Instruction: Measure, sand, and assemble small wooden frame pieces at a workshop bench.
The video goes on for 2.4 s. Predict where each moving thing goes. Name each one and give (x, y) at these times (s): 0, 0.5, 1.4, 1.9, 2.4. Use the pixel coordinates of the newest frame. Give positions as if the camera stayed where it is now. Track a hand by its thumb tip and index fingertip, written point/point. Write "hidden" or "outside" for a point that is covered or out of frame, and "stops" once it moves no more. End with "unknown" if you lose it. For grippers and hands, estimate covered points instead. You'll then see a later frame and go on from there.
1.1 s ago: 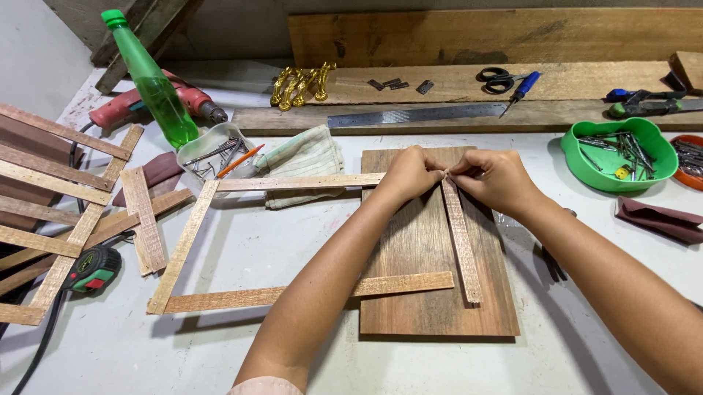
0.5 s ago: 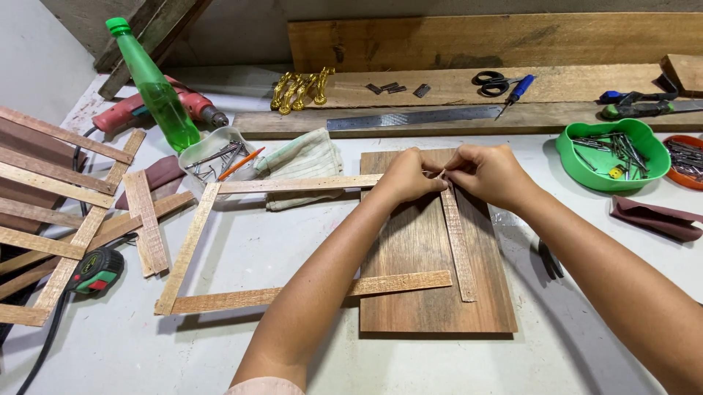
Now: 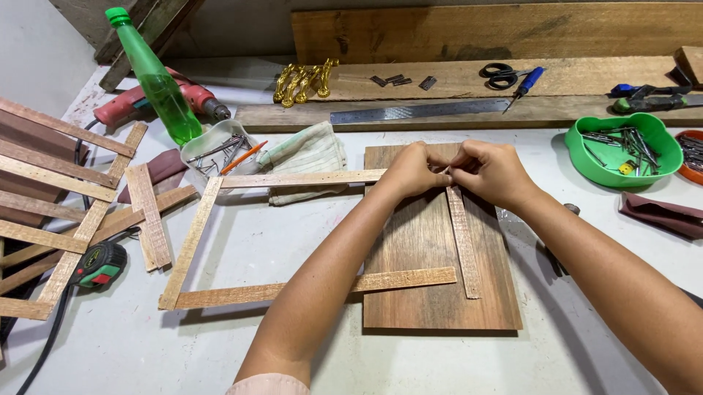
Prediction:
black-handled claw hammer: (558, 259) (558, 259) (558, 259) (654, 284) (518, 176)
short wooden strip: (462, 236) (464, 239) (475, 252) stops
left hand: (449, 182)/(448, 165) (451, 187)/(448, 165) (556, 215)/(559, 194) (568, 246)/(571, 236) (479, 151)/(478, 149)
right hand: (453, 171)/(457, 165) (458, 174)/(459, 158) (571, 209)/(570, 193) (591, 267)/(593, 240) (498, 179)/(500, 163)

